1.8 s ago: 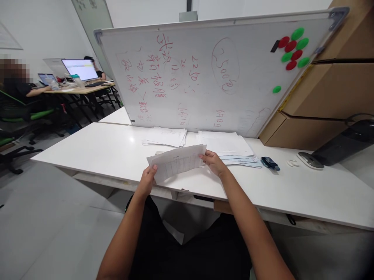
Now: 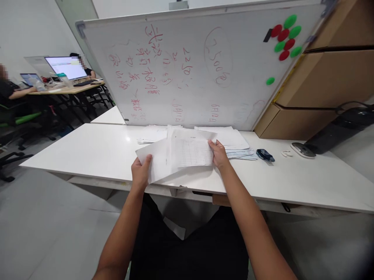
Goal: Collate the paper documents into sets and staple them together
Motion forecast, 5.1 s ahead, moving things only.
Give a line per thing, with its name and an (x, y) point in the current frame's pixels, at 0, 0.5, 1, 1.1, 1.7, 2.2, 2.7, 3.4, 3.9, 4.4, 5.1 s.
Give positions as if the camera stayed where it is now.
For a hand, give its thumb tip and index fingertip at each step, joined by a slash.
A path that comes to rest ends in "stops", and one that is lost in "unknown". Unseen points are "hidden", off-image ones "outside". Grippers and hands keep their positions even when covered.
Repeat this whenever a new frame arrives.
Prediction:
beige stapler: hidden (158, 153) (158, 153) (158, 153) (158, 153) (158, 153) (160, 153) (167, 154) stops
set of printed forms: (191, 149) (203, 148) (202, 141) (199, 142) (191, 162) (193, 159) (202, 158) (190, 156) (185, 153) stops
set of white paper sheets: (155, 159) (178, 151) (204, 142) stops
right hand: (208, 141)/(209, 141) (222, 138)/(218, 136) (224, 136)/(223, 135) (221, 137)/(219, 136) (214, 155)/(215, 151) (208, 165)/(210, 161) (214, 162)/(215, 159) (201, 159)/(202, 159) (190, 153)/(193, 153) unknown

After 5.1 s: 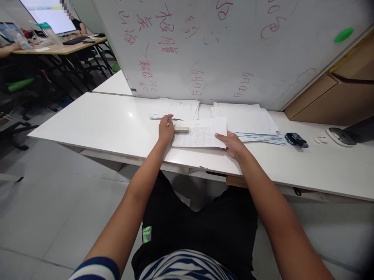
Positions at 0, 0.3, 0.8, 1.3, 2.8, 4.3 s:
set of printed forms: (200, 134) (202, 132) (208, 136) (210, 136) (220, 122) (175, 107)
left hand: (170, 121)/(173, 117) (173, 116)/(176, 115) (184, 123)/(183, 120) (184, 122)/(185, 122) (179, 122)/(180, 123) (175, 118)/(174, 120)
right hand: (214, 134)/(215, 133) (215, 134)/(215, 132) (219, 137)/(219, 134) (220, 137)/(220, 133) (236, 131)/(237, 127) (230, 130)/(234, 124)

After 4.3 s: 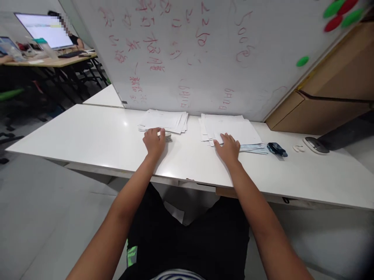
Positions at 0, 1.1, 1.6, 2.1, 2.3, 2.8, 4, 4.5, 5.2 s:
set of white paper sheets: (229, 128) (241, 122) (234, 124) (233, 125) (233, 127) (231, 124) (198, 147) (182, 154) (192, 146)
left hand: (163, 130)/(163, 132) (221, 140)/(221, 132) (221, 138)/(221, 129) (215, 131)/(215, 125) (210, 135)/(213, 127) (216, 135)/(217, 134) (170, 146)/(173, 141) (179, 150)/(178, 146) (175, 141)/(169, 146)
right hand: (216, 141)/(220, 135) (227, 136)/(231, 127) (221, 139)/(225, 130) (221, 138)/(225, 133) (224, 140)/(224, 134) (230, 132)/(226, 136) (212, 143)/(210, 138) (201, 149)/(201, 144) (207, 145)/(208, 144)

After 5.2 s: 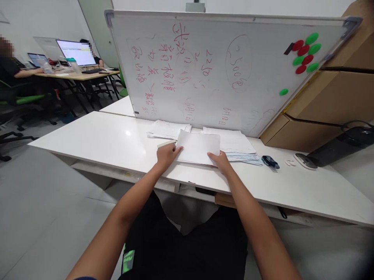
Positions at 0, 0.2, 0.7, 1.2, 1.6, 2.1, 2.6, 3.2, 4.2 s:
set of white paper sheets: (198, 147) (199, 146) (198, 147) (187, 143) (185, 145) (188, 145) (189, 145) (190, 145) (204, 130)
left hand: (180, 147)/(174, 152) (173, 136)/(169, 140) (174, 138)/(170, 147) (173, 139)/(171, 137) (172, 138)/(168, 133) unknown
right hand: (208, 153)/(209, 152) (209, 152)/(210, 152) (207, 152)/(210, 153) (196, 148)/(201, 148) (193, 149)/(196, 149) (195, 149)/(199, 149) (197, 149)/(200, 149) (197, 150)/(200, 150) (210, 138)/(211, 139)

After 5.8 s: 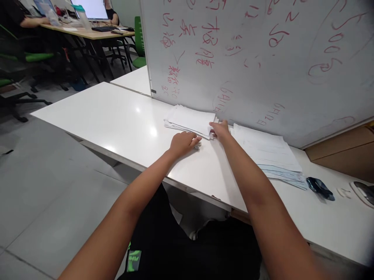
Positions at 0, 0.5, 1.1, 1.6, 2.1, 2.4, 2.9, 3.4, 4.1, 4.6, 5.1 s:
beige stapler: (196, 143) (193, 144) (183, 140) stops
set of white paper sheets: (208, 124) (190, 118) stops
set of white paper sheets: (265, 149) (265, 149) (274, 147) (275, 146) (277, 145) (276, 145) (273, 146) (269, 145) (273, 145) stops
left hand: (200, 137)/(195, 142) (202, 144)/(196, 138) (245, 157)/(240, 146) (256, 158)/(254, 146) (253, 157)/(258, 145) (250, 155)/(257, 144) (245, 152)/(246, 141) (248, 154)/(245, 142) (250, 149)/(252, 143) unknown

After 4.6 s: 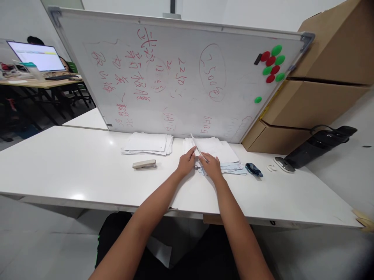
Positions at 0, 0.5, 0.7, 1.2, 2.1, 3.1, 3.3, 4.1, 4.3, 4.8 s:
beige stapler: (144, 164) (144, 164) (144, 164) (144, 164) (144, 164) (144, 164) (144, 164) (152, 167) (154, 162) (157, 169)
set of white paper sheets: (212, 149) (211, 150) (211, 150) (211, 150) (211, 147) (170, 172) (174, 175) (187, 174) (186, 174) (182, 179)
right hand: (200, 156)/(199, 153) (202, 155)/(200, 154) (202, 155)/(199, 154) (202, 155)/(198, 159) (202, 156)/(198, 154) (188, 177)/(186, 172) (188, 180)/(188, 174) (196, 180)/(198, 176) (196, 180)/(198, 177) (192, 181)/(193, 177)

